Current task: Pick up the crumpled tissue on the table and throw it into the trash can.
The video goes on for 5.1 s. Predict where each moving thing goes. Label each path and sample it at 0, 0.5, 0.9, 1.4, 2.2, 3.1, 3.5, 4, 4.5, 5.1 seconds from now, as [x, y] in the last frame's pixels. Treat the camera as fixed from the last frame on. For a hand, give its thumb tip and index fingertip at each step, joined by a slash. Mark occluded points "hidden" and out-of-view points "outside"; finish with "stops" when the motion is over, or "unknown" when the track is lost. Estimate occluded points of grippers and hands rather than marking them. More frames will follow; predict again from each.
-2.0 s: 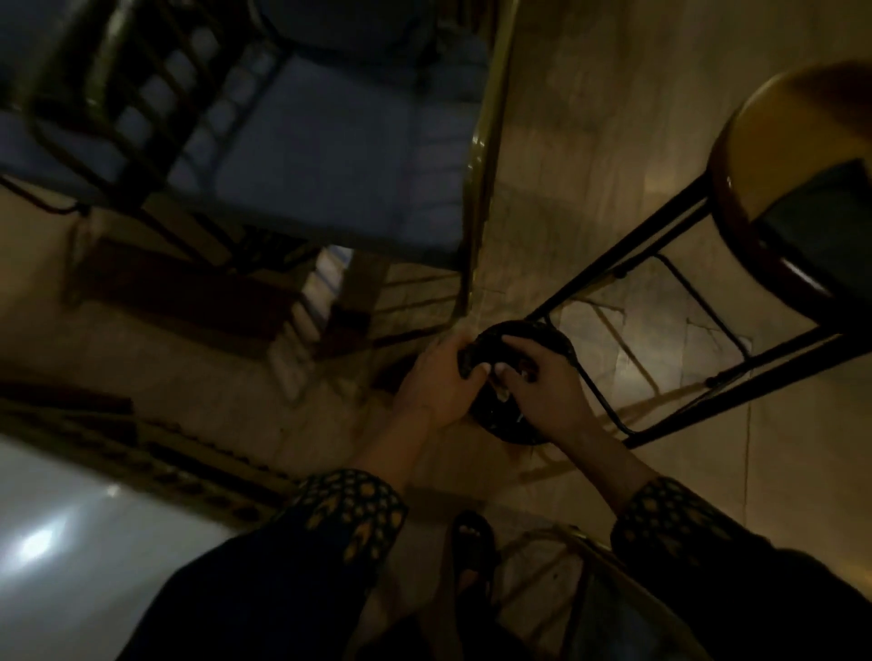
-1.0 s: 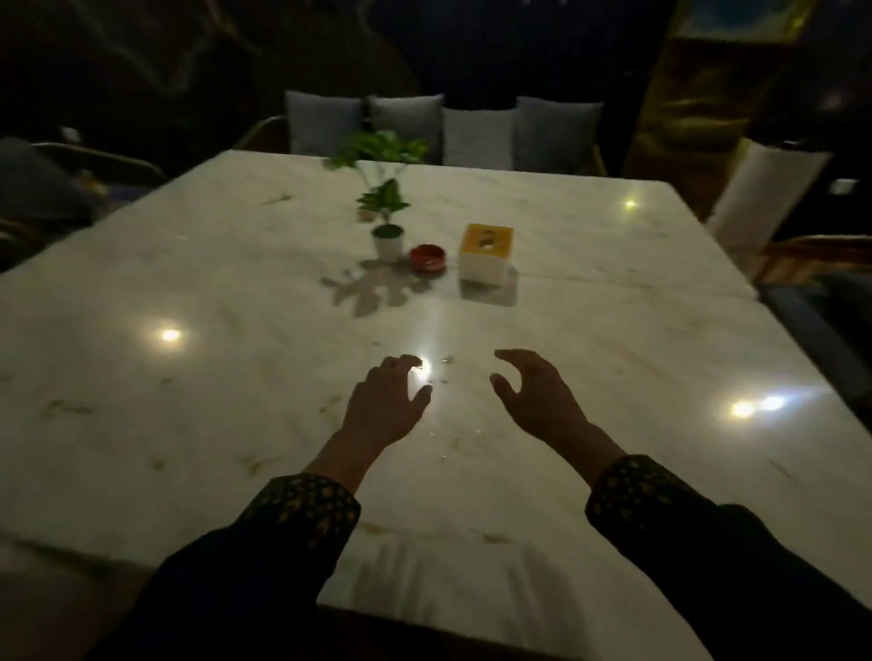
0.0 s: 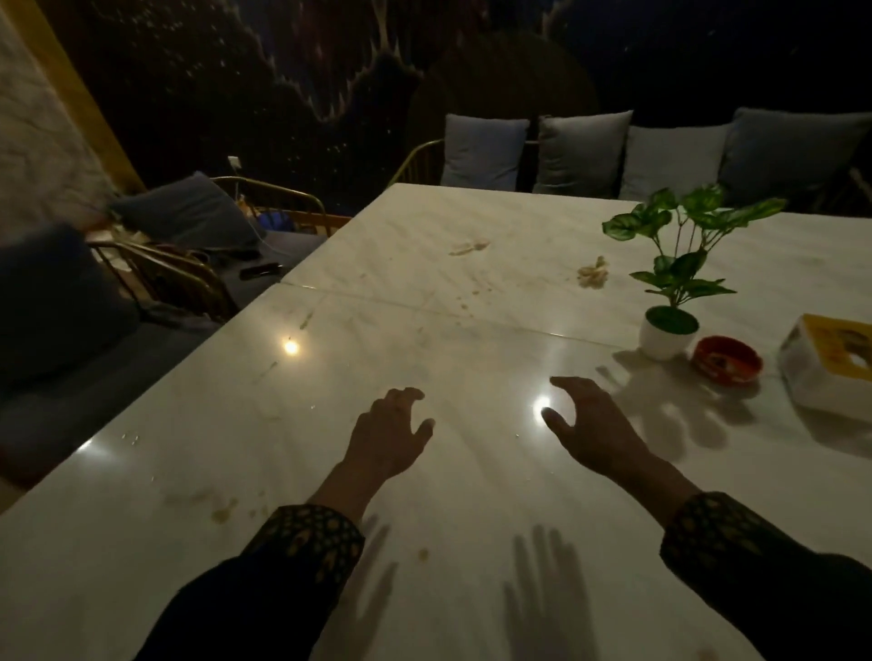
small crumpled white tissue: [470, 247] [470, 247] [470, 247] [470, 247] [470, 247] [470, 247] [470, 247] [470, 247] [496, 233] [516, 230]
crumpled stained tissue: [593, 273] [593, 273] [593, 273] [593, 273] [593, 273] [593, 273] [593, 273] [593, 273] [593, 273] [567, 265]
left hand: [431, 418]/[421, 393] [301, 390]/[301, 372] [164, 436]/[165, 413] outside [107, 297]/[125, 285] [245, 215]/[261, 206] [335, 205]/[349, 198] [443, 231]/[459, 225] [491, 235]/[495, 234] [515, 231]/[517, 229]
right hand: [543, 411]/[552, 380] [396, 390]/[417, 366] [265, 421]/[287, 392] [82, 398]/[113, 375] [128, 314]/[154, 302] [251, 238]/[269, 237] [338, 219]/[355, 220] [425, 236]/[440, 241] [528, 252]/[545, 255] [562, 264]/[559, 265]

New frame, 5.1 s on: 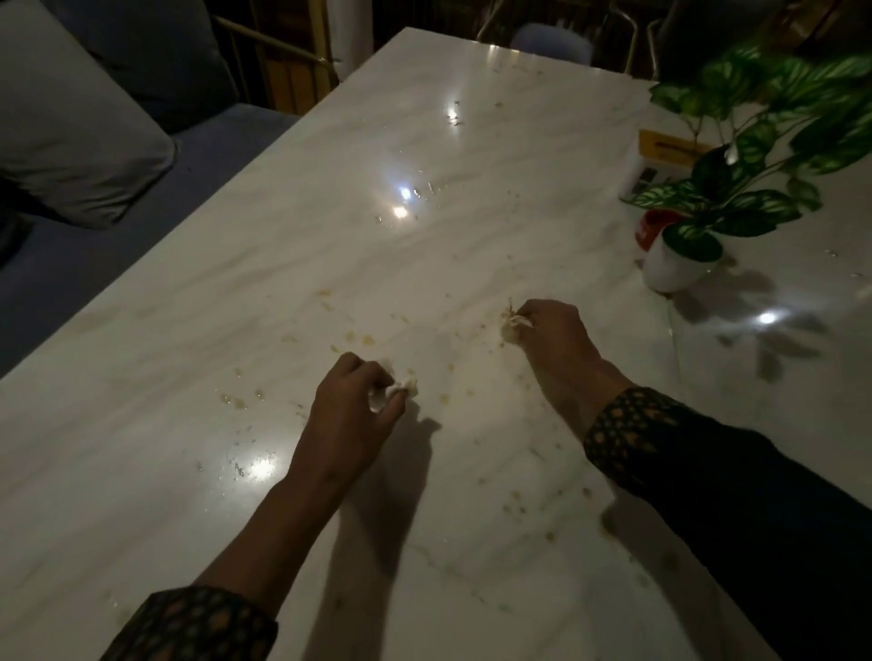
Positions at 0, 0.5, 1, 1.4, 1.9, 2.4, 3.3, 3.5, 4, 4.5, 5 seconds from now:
small crumpled white tissue: [391, 390] outside hidden hidden hidden hidden outside outside outside outside outside
crumpled stained tissue: [514, 322] outside hidden hidden hidden hidden outside outside outside outside outside
left hand: [403, 395]/[392, 387] outside/[799, 655] unknown
right hand: [518, 329]/[516, 334] outside unknown

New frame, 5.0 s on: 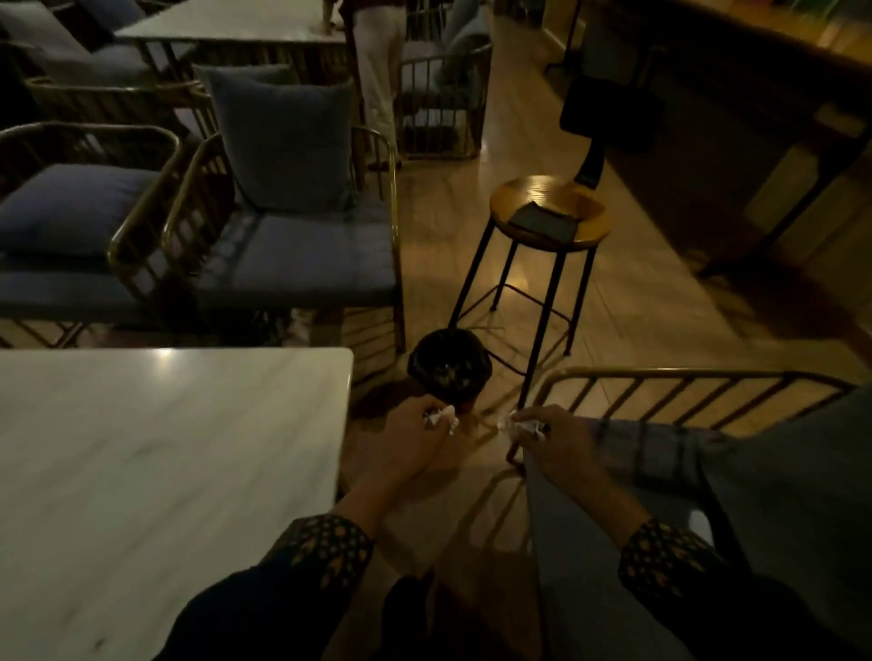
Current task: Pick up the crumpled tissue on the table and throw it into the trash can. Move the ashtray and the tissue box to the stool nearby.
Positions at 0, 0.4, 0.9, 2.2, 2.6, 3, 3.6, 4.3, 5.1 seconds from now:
small crumpled white tissue: [443, 417] [437, 317] [447, 316] hidden hidden hidden hidden hidden hidden
crumpled stained tissue: [519, 427] [485, 317] [473, 319] hidden hidden hidden hidden hidden hidden
left hand: [451, 411]/[445, 411] [443, 313]/[439, 320] [449, 314]/[447, 316] [277, 326]/[242, 324] outside outside unknown
right hand: [516, 429]/[515, 420] [488, 320]/[485, 317] [475, 320]/[471, 319] [298, 284]/[281, 271] [105, 563]/[55, 541] outside outside outside outside

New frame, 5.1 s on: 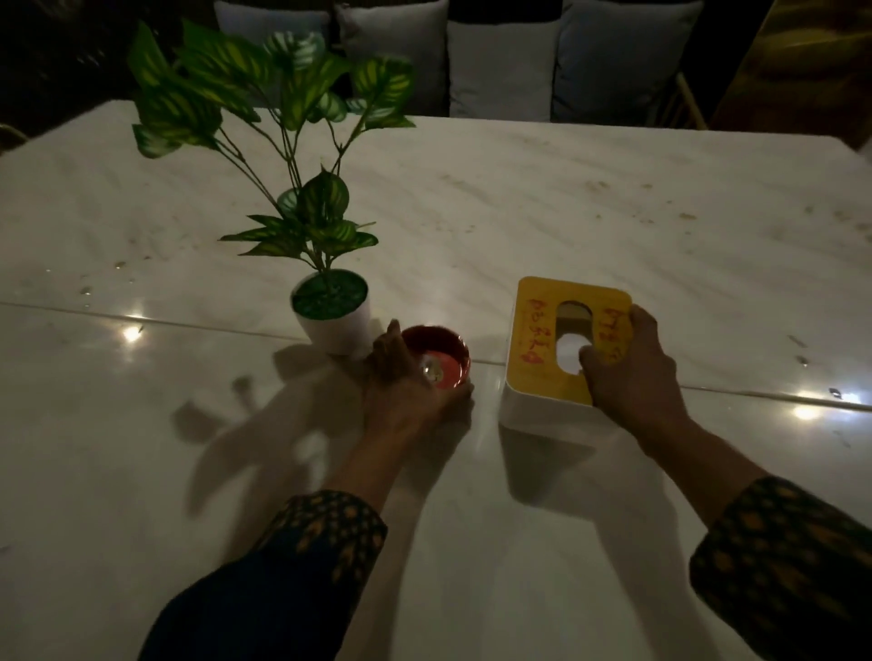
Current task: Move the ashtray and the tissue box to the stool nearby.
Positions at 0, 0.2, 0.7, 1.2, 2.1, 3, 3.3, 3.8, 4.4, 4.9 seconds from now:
red ashtray: [432, 363] [444, 421] outside hidden hidden hidden hidden hidden hidden hidden
white tissue box with wooden lid: [567, 354] [599, 408] outside hidden hidden hidden hidden hidden hidden hidden
left hand: [470, 380]/[393, 322] [487, 453]/[403, 374] outside/[683, 600] unknown
right hand: [583, 349]/[632, 306] [619, 408]/[679, 360] outside unknown

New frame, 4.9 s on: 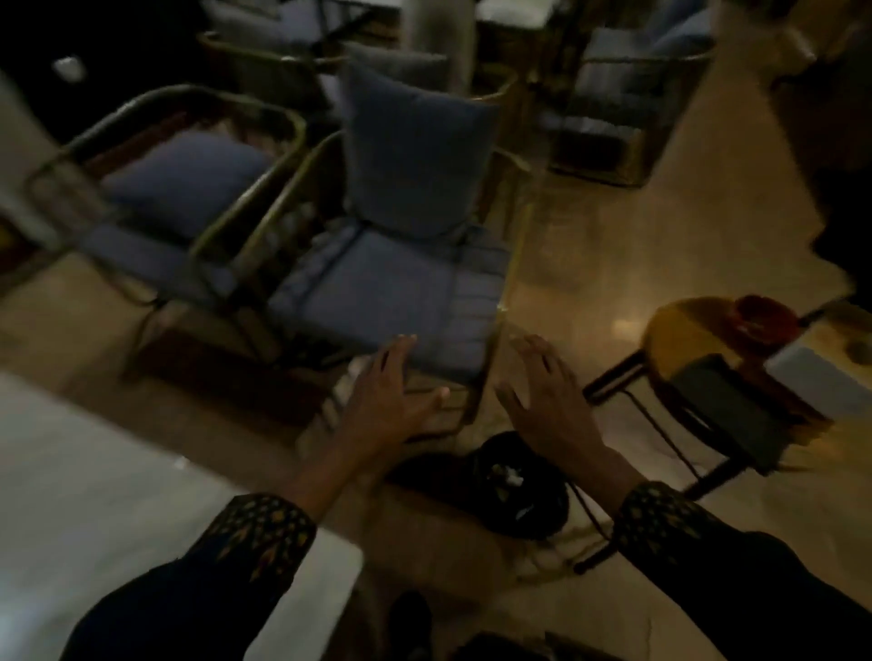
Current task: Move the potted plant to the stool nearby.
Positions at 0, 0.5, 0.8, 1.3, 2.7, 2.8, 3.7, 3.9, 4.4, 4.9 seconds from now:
green plant in white pot: hidden hidden hidden hidden hidden hidden [447, 567] [733, 547] outside [790, 296]
left hand: [445, 390]/[409, 340] outside unknown
right hand: [497, 377]/[515, 344] outside outside unknown

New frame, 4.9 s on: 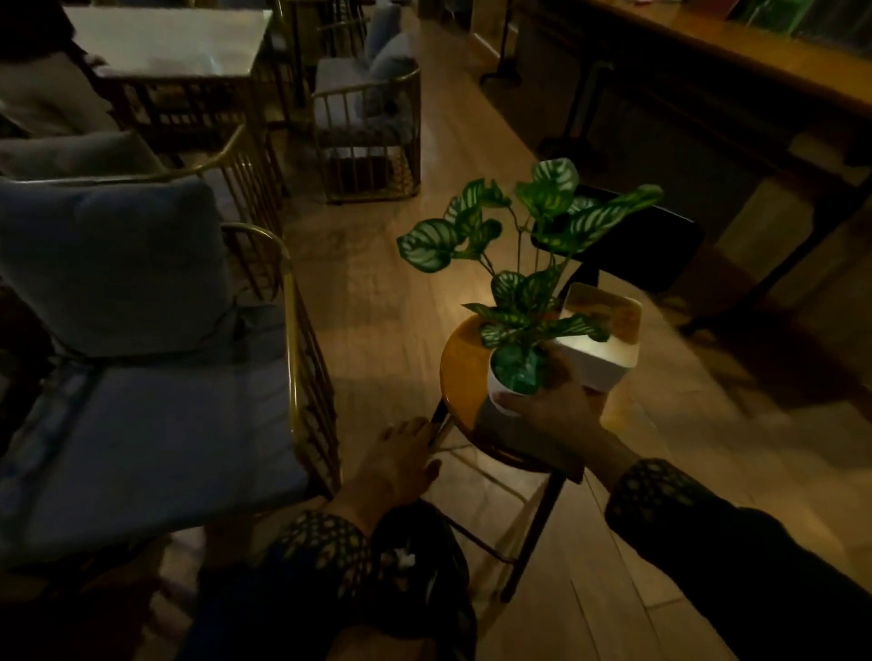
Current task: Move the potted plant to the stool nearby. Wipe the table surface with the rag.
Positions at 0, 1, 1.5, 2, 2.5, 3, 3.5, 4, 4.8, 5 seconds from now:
green plant in white pot: [522, 303] [478, 290] [478, 290] [478, 290] [478, 290] hidden hidden hidden hidden hidden
dark rag: [525, 439] [525, 439] [525, 439] [534, 438] outside outside hidden hidden outside outside
left hand: [441, 457]/[438, 417] [470, 421]/[473, 398] [536, 464]/[511, 412] [516, 438]/[515, 440] outside unknown
right hand: [501, 400]/[533, 351] [499, 370]/[539, 326] [566, 467]/[552, 428] [521, 387]/[518, 393] [250, 632]/outside unknown

